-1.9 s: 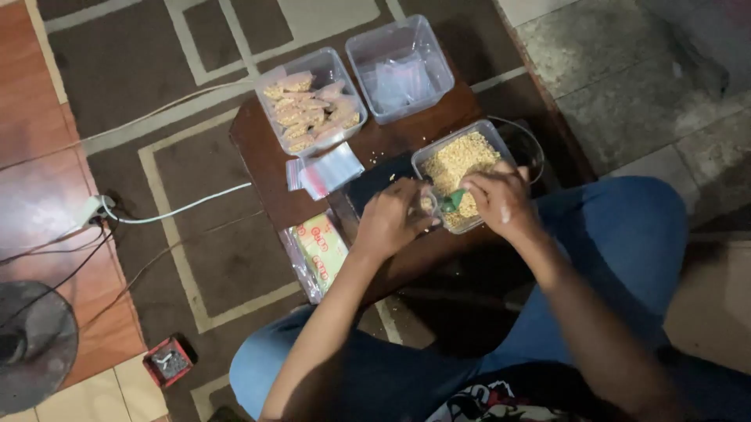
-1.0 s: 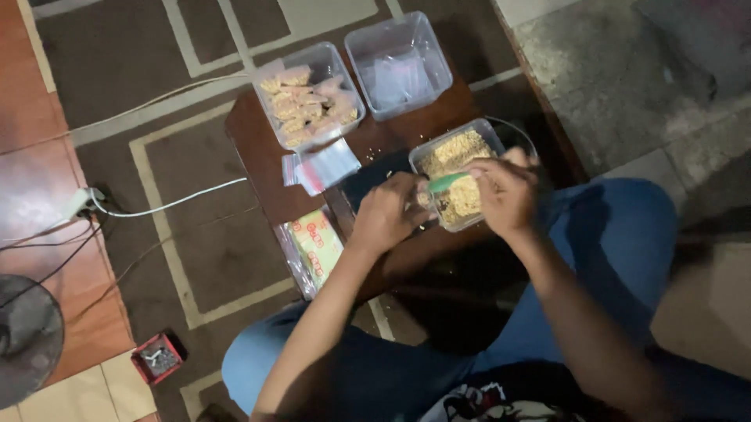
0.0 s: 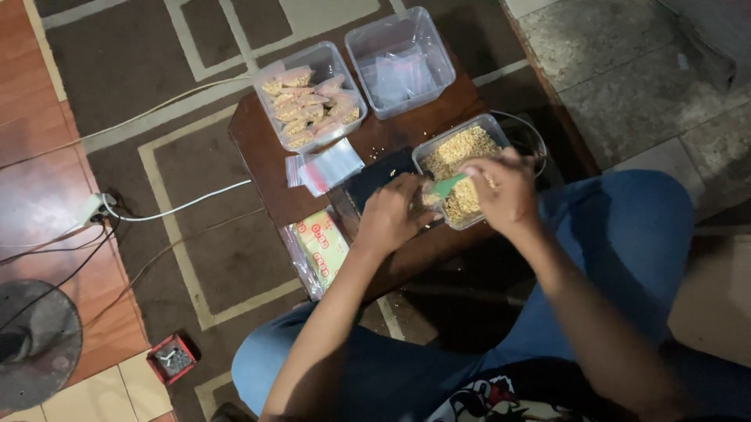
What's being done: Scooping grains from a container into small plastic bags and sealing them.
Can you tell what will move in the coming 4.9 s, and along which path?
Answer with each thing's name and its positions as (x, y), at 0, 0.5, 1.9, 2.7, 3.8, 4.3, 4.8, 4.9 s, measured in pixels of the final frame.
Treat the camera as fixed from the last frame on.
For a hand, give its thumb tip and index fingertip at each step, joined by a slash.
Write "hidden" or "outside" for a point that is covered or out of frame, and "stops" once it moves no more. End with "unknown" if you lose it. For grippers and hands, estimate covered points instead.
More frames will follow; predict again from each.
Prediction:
green plastic spoon: (446, 186) (448, 192) (462, 190) (461, 172) (439, 186) (441, 194) hidden hidden
small clear zip bag: (429, 199) (428, 198) (427, 200) (428, 199) (422, 198) (381, 175) (377, 207) (392, 198)
left hand: (433, 218)/(427, 184) (434, 215)/(426, 182) (432, 216)/(427, 182) (431, 216)/(426, 180) (430, 212)/(419, 182) (375, 171)/(387, 159) (380, 202)/(372, 183) (390, 204)/(382, 190)
right hand: (467, 173)/(462, 169) (457, 179)/(454, 177) (474, 173)/(473, 169) (497, 153)/(487, 153) (460, 173)/(451, 174) (443, 178)/(443, 170) (415, 191)/(408, 170) (396, 203)/(391, 182)

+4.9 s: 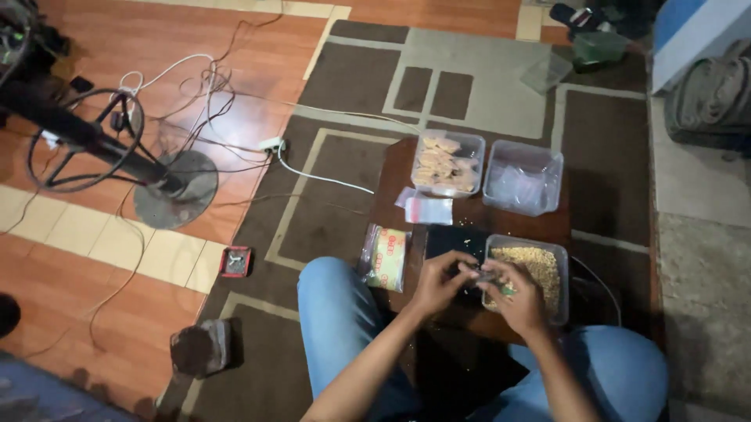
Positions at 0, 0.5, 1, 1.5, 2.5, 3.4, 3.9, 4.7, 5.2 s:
small clear zip bag: (479, 275) (470, 279) (473, 281) (465, 276) (457, 175) (446, 165) hidden hidden hidden
small clear zip bag: hidden hidden hidden hidden hidden hidden hidden (534, 163) (466, 282)
left hand: (475, 277)/(476, 263) (476, 285)/(469, 265) (472, 278)/(466, 274) (463, 272)/(459, 273) (381, 274)/(378, 277) (379, 271)/(378, 268) (380, 267)/(376, 271) (381, 264)/(376, 268) (460, 303)/(463, 282)
right hand: (478, 284)/(484, 265) (480, 278)/(481, 276) (483, 276)/(483, 277) (470, 271)/(468, 270) (467, 168)/(459, 160) (444, 171)/(458, 152) (516, 166)/(518, 165) (544, 166)/(544, 151) (481, 284)/(481, 267)

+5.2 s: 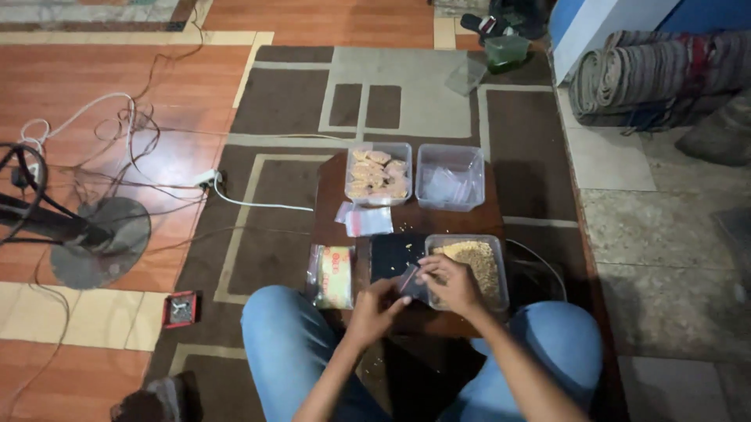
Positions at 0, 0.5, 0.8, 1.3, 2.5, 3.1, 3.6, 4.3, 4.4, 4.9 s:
small clear zip bag: (410, 281) (419, 288) (412, 296) (413, 301) (409, 298) (405, 291) (405, 306) stops
left hand: (405, 303)/(406, 281) (404, 290)/(404, 290) (403, 293)/(401, 293) (406, 285)/(387, 288) (411, 287)/(404, 289) (410, 285)/(396, 290) (411, 297)/(396, 295) (414, 301)/(402, 292) (412, 298)/(408, 281) (407, 286)/(424, 284)
right hand: (425, 281)/(422, 265) (425, 279)/(415, 259) (415, 282)/(408, 276) (414, 281)/(407, 275) (410, 288)/(405, 279) (413, 281)/(412, 281) (414, 289)/(412, 283) (410, 299)/(413, 296) (409, 294)/(413, 292) (413, 290)/(414, 290)

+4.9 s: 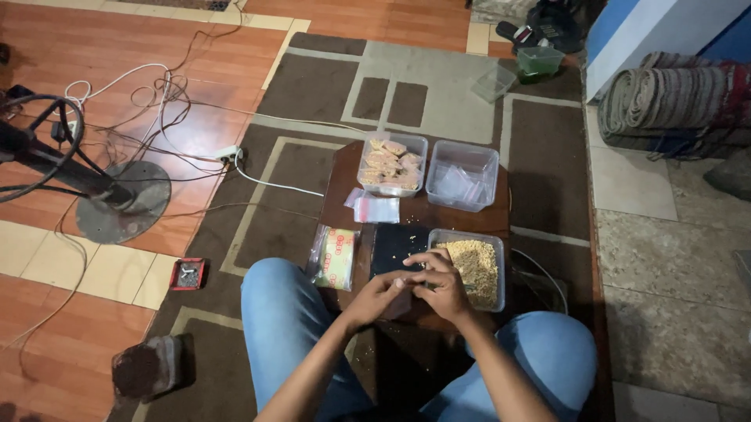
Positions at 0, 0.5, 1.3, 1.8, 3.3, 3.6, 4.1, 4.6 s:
green plastic spoon: (463, 282) (463, 282) (463, 282) (463, 282) (463, 282) (463, 282) (439, 274) (436, 272)
small clear zip bag: (400, 299) (404, 290) (399, 292) (401, 292) (389, 277) (395, 278) (390, 278) (399, 280)
left hand: (402, 279)/(419, 280) (410, 301)/(408, 301) (401, 303)/(411, 290) (402, 312)/(403, 292) (396, 287)/(392, 275) (396, 285)/(395, 270) (393, 287)/(391, 271) (399, 288)/(397, 274)
right hand: (408, 284)/(408, 284) (406, 286)/(409, 287) (400, 297)/(399, 296) (391, 319)/(402, 308) (476, 243)/(477, 225) (457, 271)/(464, 267) (445, 279)/(456, 280) (441, 274)/(440, 273)

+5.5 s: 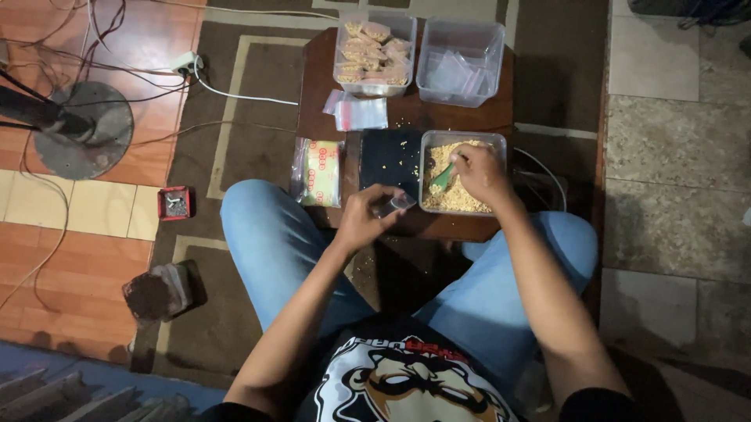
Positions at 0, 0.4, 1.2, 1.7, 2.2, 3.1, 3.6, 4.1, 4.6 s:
green plastic spoon: (444, 178) (449, 169) (441, 179) (452, 170) (419, 179) (449, 172) (419, 179) (437, 187) (439, 171)
small clear zip bag: (400, 203) (410, 194) (408, 184) stops
left hand: (402, 216)/(399, 197) (416, 207)/(411, 186) (411, 197)/(405, 176) stops
right hand: (455, 159)/(452, 163) (466, 150)/(461, 157) (449, 168)/(448, 171) (464, 154)/(461, 155) (433, 165)/(426, 168) (465, 152)/(461, 159) (441, 162)/(434, 167) (440, 170)/(438, 173) (459, 154)/(453, 156)

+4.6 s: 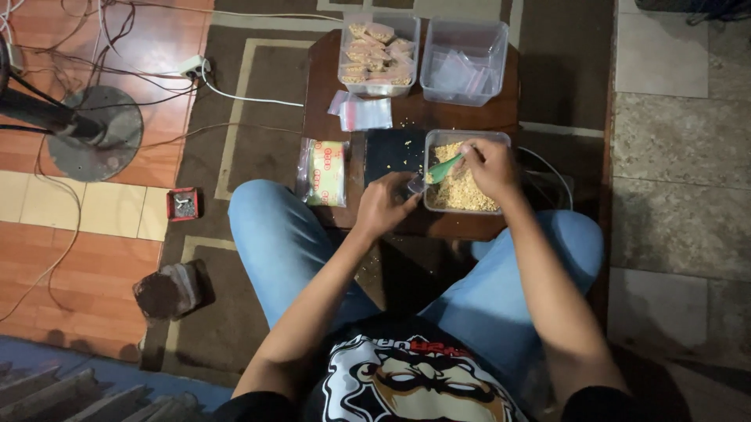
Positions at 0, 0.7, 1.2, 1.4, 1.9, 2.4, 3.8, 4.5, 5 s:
green plastic spoon: (442, 170) (442, 176) (453, 171) (453, 168) (433, 168) (440, 185) (435, 192) (425, 181) (451, 165)
right hand: (463, 153)/(457, 154) (454, 159)/(451, 163) (471, 154)/(465, 158) (469, 151)/(465, 154) (456, 150)/(452, 152) (445, 168)/(443, 173) (440, 178)/(441, 182) (441, 165)/(433, 165) (458, 158)/(460, 157)

